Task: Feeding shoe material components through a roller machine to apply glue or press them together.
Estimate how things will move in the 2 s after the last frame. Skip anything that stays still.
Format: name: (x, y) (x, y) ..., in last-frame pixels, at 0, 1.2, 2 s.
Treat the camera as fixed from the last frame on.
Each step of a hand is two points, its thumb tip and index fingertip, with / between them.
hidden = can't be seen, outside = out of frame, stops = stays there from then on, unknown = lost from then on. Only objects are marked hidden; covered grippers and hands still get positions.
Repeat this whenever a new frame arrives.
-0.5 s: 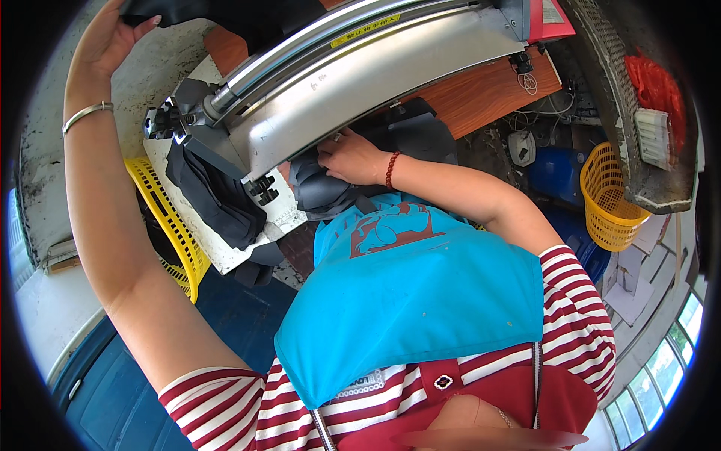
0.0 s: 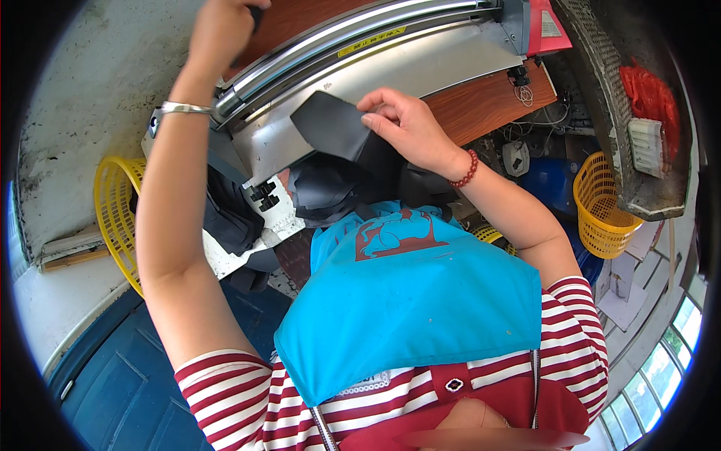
black curved shoe upper piece: (363, 144) (237, 11) (293, 26)
black curved shoe upper piece: hidden (385, 143) (363, 119)
left hand: (237, 11)/(254, 2) outside (292, 39)/(282, 53)
right hand: (364, 122)/(360, 111) (332, 175)/(332, 166) (360, 84)/(360, 75)

